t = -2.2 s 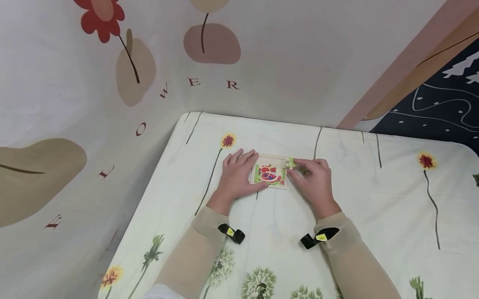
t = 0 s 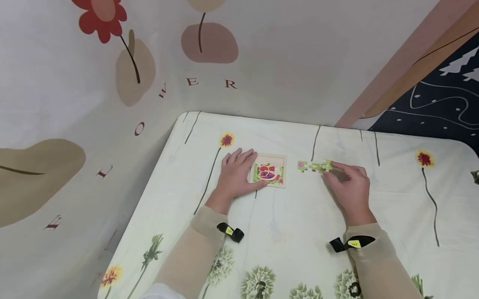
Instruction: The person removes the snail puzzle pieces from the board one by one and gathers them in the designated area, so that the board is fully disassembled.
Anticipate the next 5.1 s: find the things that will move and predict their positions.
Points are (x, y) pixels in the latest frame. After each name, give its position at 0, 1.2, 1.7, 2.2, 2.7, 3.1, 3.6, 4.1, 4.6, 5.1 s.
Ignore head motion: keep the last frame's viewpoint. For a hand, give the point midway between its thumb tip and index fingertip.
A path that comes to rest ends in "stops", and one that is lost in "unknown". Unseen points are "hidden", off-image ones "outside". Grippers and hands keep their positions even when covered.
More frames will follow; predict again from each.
right hand: (323, 168) (329, 170) (329, 171) (325, 170) (299, 168) (272, 170) (256, 169) stops

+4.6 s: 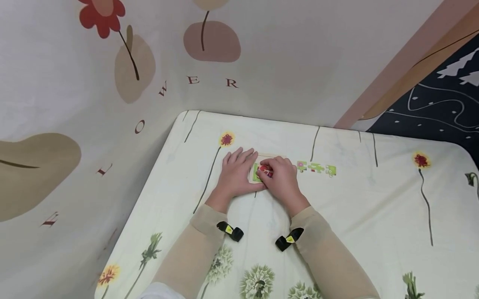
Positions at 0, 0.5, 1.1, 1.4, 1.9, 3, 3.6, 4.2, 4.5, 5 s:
green and red puzzle piece: (258, 169) (259, 168) (260, 167) (266, 168) (283, 170) (299, 177) (302, 177) stops
right hand: (253, 168) (253, 167) (253, 167) (260, 168) (274, 172) (294, 177) (297, 177) (298, 177) (298, 177) (288, 173)

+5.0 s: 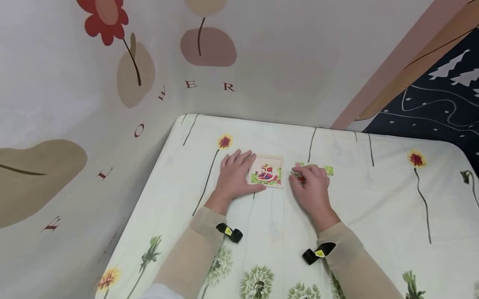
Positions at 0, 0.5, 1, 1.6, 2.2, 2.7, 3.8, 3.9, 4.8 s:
red and white puzzle piece: (266, 171) (266, 171) (266, 171) (266, 171) (266, 171) (267, 171) (282, 175) (287, 175) (305, 179)
right hand: (285, 174) (263, 173) (259, 169) (257, 168) (257, 168) (257, 169) (274, 176) (277, 176) (298, 182)

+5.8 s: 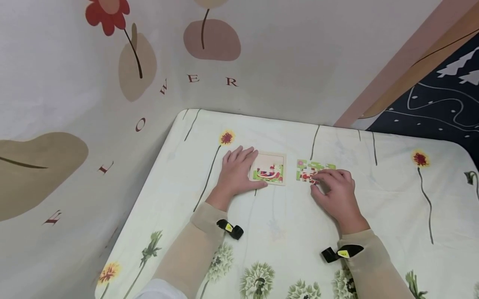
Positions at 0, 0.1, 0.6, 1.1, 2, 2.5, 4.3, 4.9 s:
right hand: (308, 182) (308, 183) (309, 182) (310, 180) (284, 174) (270, 169) stops

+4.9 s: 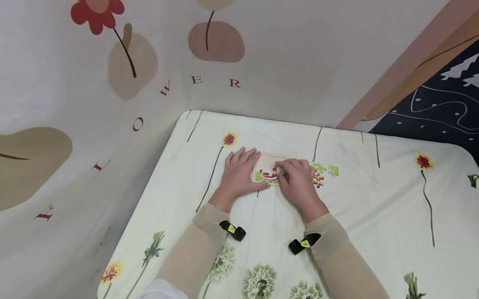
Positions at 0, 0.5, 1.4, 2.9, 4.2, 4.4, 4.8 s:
pale green puzzle piece with red tab: (279, 169) (280, 170) (294, 173) (332, 181) stops
right hand: (270, 168) (271, 169) (290, 172) (327, 183) (323, 183) (320, 182) (298, 180)

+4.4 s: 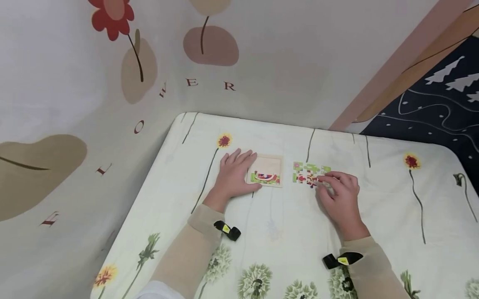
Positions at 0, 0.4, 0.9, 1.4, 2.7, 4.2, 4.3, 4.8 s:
green corner puzzle piece with stripe: (254, 178) (254, 178) (254, 178) (255, 178) (255, 177) (270, 184) (276, 185) (295, 188)
right hand: (313, 182) (292, 181) (257, 176) (251, 176) (249, 176) (264, 186) (269, 187) (289, 191)

